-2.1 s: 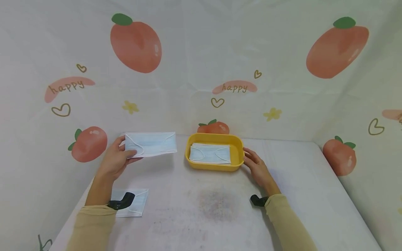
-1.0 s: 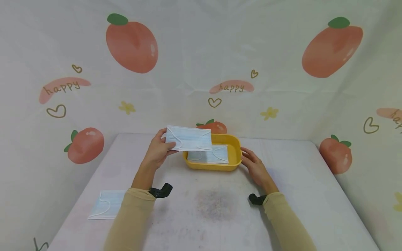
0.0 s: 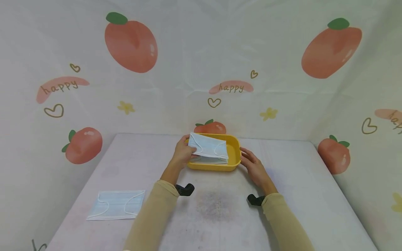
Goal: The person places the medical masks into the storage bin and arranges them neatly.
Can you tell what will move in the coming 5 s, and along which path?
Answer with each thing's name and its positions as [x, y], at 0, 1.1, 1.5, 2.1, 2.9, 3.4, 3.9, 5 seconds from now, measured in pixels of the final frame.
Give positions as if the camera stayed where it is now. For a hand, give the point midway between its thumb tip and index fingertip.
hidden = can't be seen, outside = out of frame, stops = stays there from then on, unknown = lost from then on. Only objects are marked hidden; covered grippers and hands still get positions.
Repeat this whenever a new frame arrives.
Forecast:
left hand: [192, 143] [188, 142] [192, 139] [189, 147] [158, 159] [139, 164] [116, 173] [102, 189]

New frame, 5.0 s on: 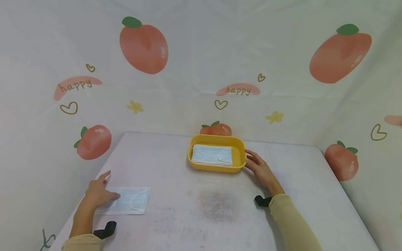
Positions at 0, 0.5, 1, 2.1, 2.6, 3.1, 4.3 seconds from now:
light blue medical mask: [123, 201] [123, 199] [129, 196] [145, 184] [155, 171] [171, 155] [202, 141]
left hand: [110, 185] [112, 190] [114, 183] [129, 173] [138, 159] [152, 147] [187, 135]

